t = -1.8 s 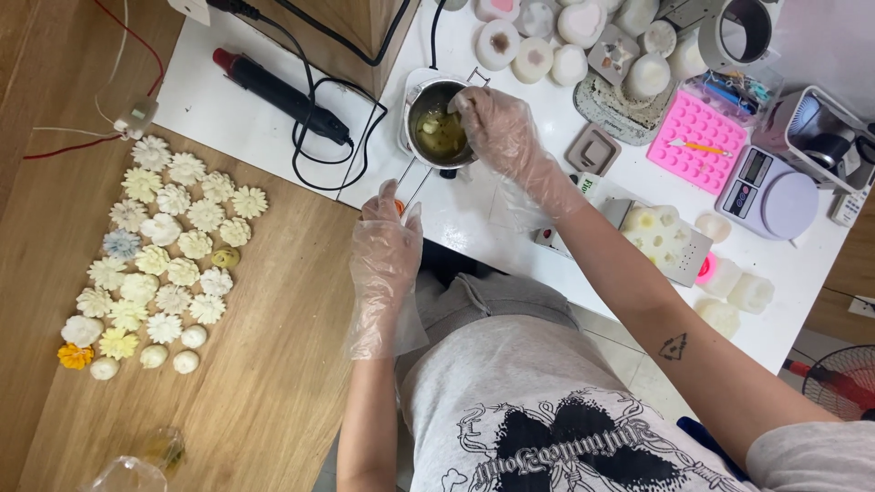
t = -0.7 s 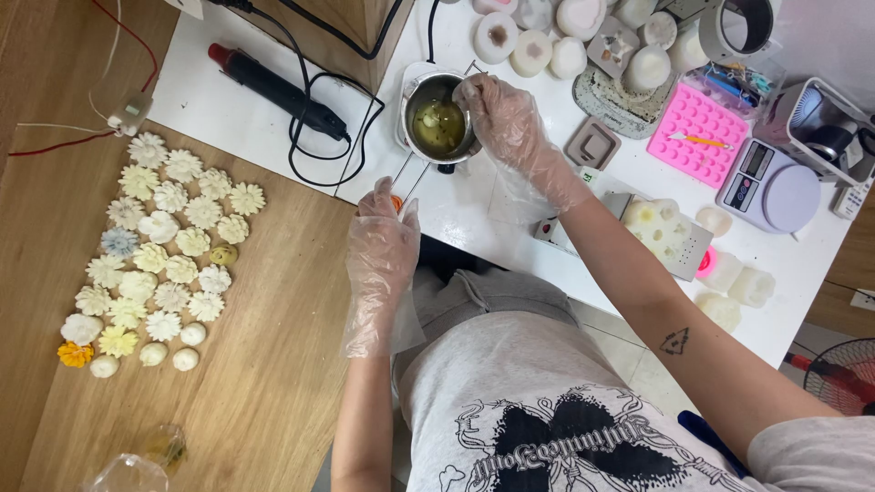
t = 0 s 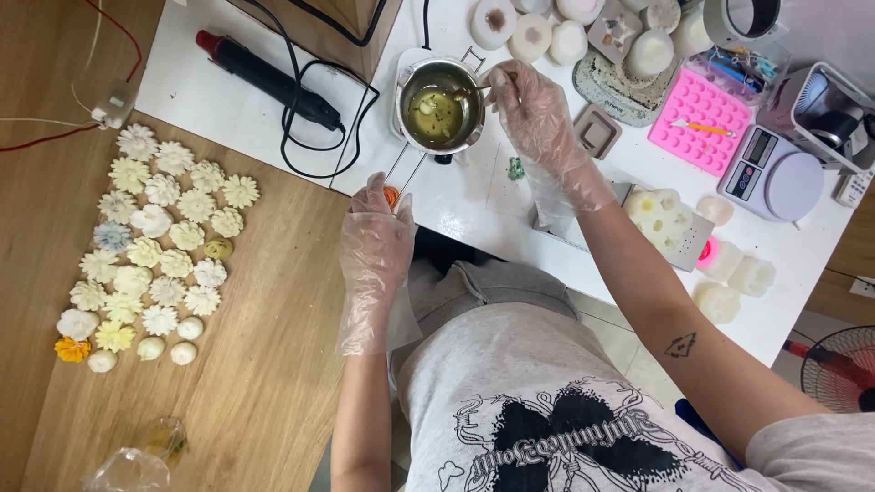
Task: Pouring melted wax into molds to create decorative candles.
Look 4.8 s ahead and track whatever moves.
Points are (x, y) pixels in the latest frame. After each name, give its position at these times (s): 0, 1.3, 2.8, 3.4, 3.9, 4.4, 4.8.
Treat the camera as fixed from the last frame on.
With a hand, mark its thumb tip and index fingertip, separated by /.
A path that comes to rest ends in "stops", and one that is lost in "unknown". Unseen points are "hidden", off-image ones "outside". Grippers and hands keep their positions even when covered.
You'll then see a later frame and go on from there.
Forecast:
small gold spoon: (468, 92) (464, 109) (462, 147) (463, 141) (458, 145) (467, 127) (469, 134)
right hand: (497, 73)/(490, 82) (496, 89)/(478, 101) (491, 148)/(477, 149) (477, 161)/(473, 155) (471, 163)/(470, 158) (500, 107)/(483, 127) (503, 115)/(486, 130)

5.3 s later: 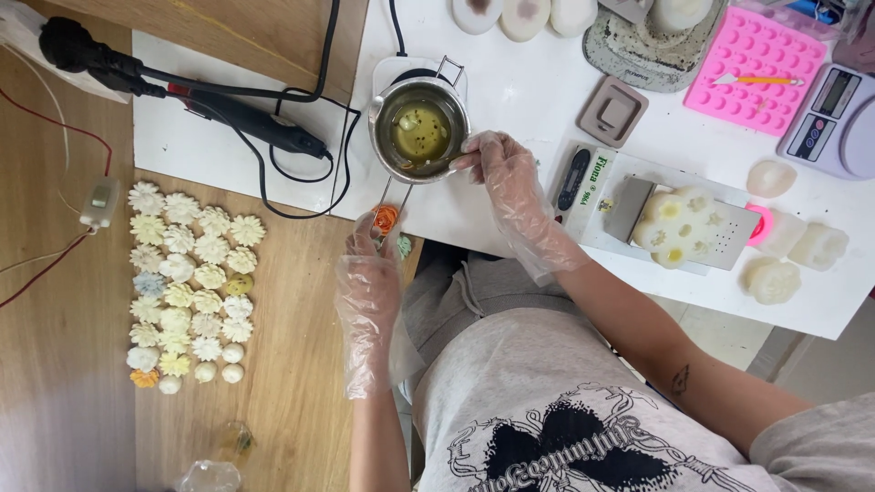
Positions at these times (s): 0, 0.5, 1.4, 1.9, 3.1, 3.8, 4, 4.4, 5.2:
small gold spoon: (448, 160) (466, 142) (826, 139) (807, 104) (857, 129) (446, 140) (454, 122) (437, 125) (444, 124)
steel melting pot with wire handle: (420, 130) (419, 136) (481, 135) (481, 135) (481, 135) (431, 136) (428, 135) (430, 133) (435, 125)
left hand: (390, 236)/(369, 216) (395, 243)/(359, 215) (641, 248)/(619, 206) (654, 278)/(637, 238) (687, 289)/(685, 262) (423, 230)/(387, 196) (414, 225)/(386, 190) (415, 220)/(391, 187) (416, 213)/(391, 182)
right hand: (487, 134)/(471, 147) (530, 132)/(503, 141) (862, 159)/(835, 147) (805, 125)/(799, 114) outside (476, 120)/(464, 124) (481, 98)/(470, 113) (458, 102)/(449, 114) (468, 84)/(461, 100)

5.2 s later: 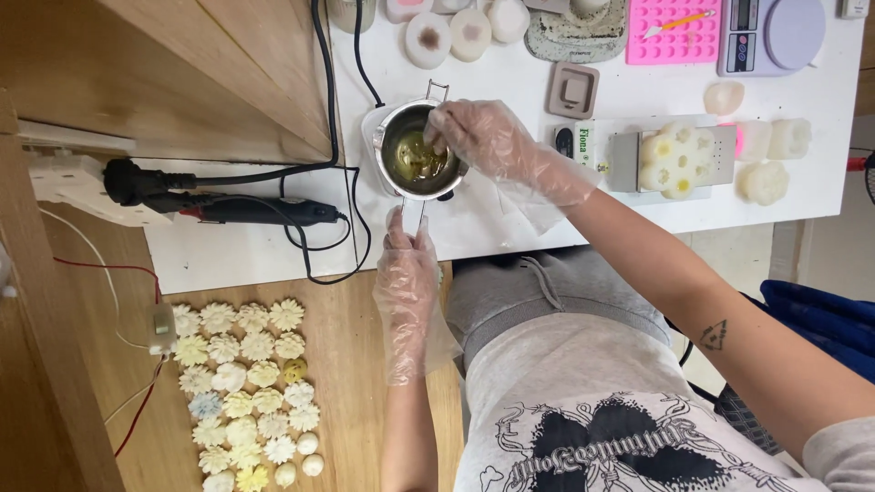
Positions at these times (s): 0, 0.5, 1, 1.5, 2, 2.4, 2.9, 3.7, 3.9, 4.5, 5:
small gold spoon: (429, 148) (428, 139) (434, 131) (432, 139) (435, 123) (440, 125) (447, 131) stops
steel melting pot with wire handle: (421, 150) (423, 149) (426, 149) (431, 149) (446, 150) stops
translucent multi-cavity flower mold: (677, 160) (677, 160) (677, 160) (677, 160) (677, 160) (677, 160) (677, 160) (677, 160) (677, 160) (677, 160) (625, 180)
left hand: (424, 229)/(395, 210) (420, 232)/(394, 213) (420, 231)/(394, 213) (423, 230)/(399, 214) (422, 237)/(379, 221) (435, 246)/(384, 232) (535, 212)/(510, 190) (640, 224)/(625, 196) (749, 270)/(701, 250) (779, 270)/(735, 276) (591, 217)/(577, 145)
right hand: (440, 110)/(437, 124) (449, 104)/(443, 117) (453, 95)/(451, 104) (452, 99)/(445, 112) (458, 102)/(451, 99) (479, 101)/(479, 88) (592, 240)/(581, 215) (729, 172)/(733, 151) (736, 178)/(759, 147) (750, 155)/(722, 135) (653, 212)/(661, 138)

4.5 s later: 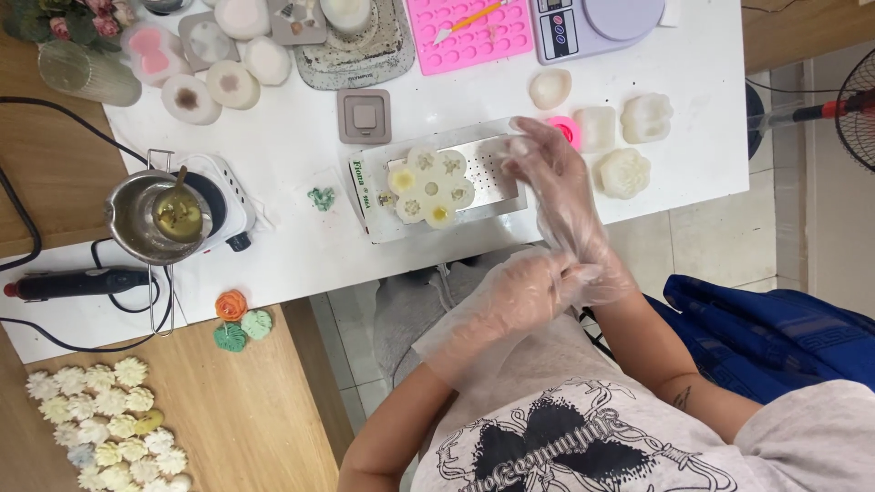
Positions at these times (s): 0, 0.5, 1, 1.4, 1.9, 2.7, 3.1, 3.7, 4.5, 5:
translucent multi-cavity flower mold: (431, 186) (430, 195) (430, 190) (431, 191) (430, 191) (430, 194) (428, 201) (424, 202) stops
left hand: (593, 277)/(565, 285) (403, 241)/(353, 172) (412, 233)/(388, 156) (408, 236)/(391, 158) (408, 236)/(390, 160) (415, 244)/(390, 169) (428, 250)/(384, 185) (396, 238)/(385, 222) (399, 239)/(397, 233) (406, 241)/(406, 228)
right hand: (522, 146)/(518, 122) (476, 221)/(450, 142) (471, 219)/(446, 151) (468, 223)/(443, 154) (467, 223)/(443, 154) (470, 219)/(438, 156) (472, 217)/(430, 157) (419, 168)/(410, 154) (400, 177)/(392, 173) (397, 175)/(394, 171)

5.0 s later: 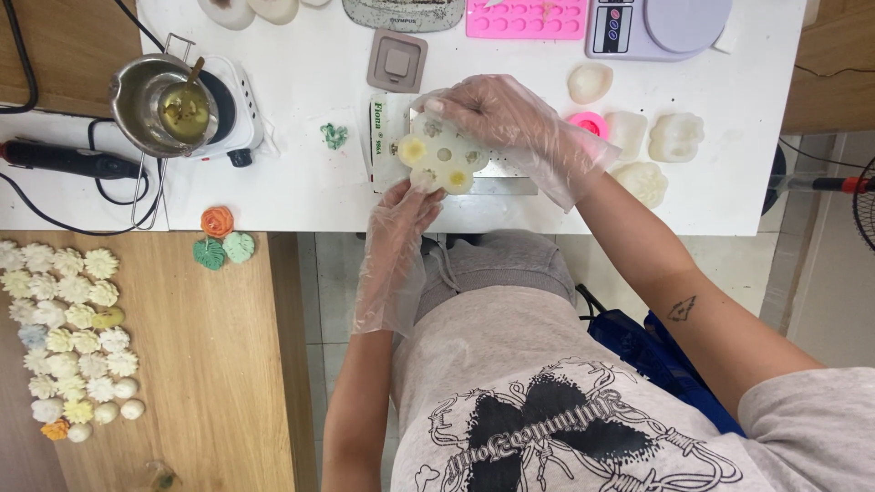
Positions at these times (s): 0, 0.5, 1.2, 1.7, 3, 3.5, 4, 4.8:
translucent multi-cavity flower mold: (443, 152) (451, 151) (489, 140) (509, 132) (489, 111) stops
gray square silicone mold: (396, 60) (396, 60) (396, 60) (396, 60) (387, 15) outside (413, 128) (479, 98)
left hand: (419, 189)/(421, 179) (429, 190)/(428, 176) (453, 178)/(457, 166) (470, 175)/(461, 165) (369, 232)/(365, 238) (364, 212)/(357, 211) (417, 183)/(373, 166) (392, 194)/(355, 178)
right hand: (428, 108)/(424, 108) (433, 104)/(435, 106) (462, 87)/(455, 103) (483, 77)/(490, 95) (410, 10)/outside outside (440, 108)/(444, 91) (426, 83)/(419, 50)

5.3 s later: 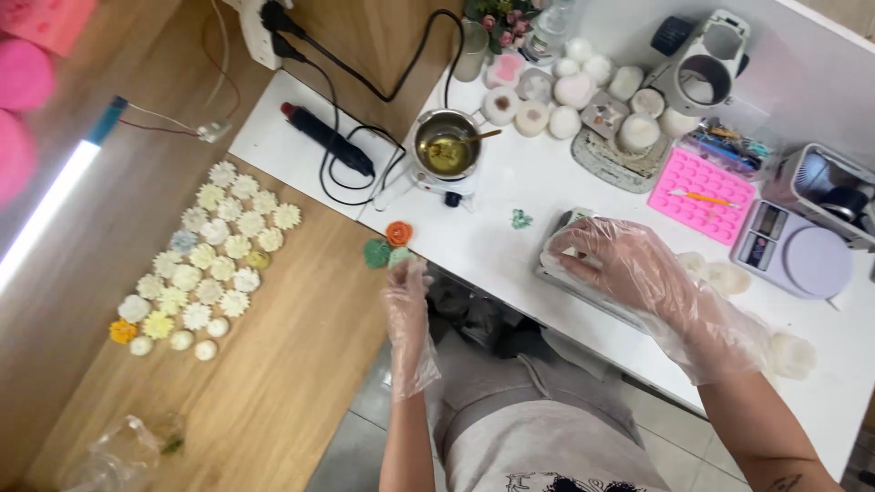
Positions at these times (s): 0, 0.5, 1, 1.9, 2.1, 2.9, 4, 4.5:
black heat gun with red nozzle: (328, 139) (321, 127) (345, 145) (334, 276) (489, 290) hidden (688, 203) (690, 201)
left hand: (413, 263)/(415, 262) (332, 164)/(343, 132) (340, 176)/(322, 156) (323, 252)/(282, 242) (442, 298)/(363, 281) (583, 284)/(555, 235) (551, 278)/(529, 240) (550, 283)/(528, 245)
right hand: (561, 263)/(554, 249) (476, 324)/(476, 316) (468, 326)/(471, 322) (470, 330)/(453, 317) (467, 356)/(447, 253) unknown

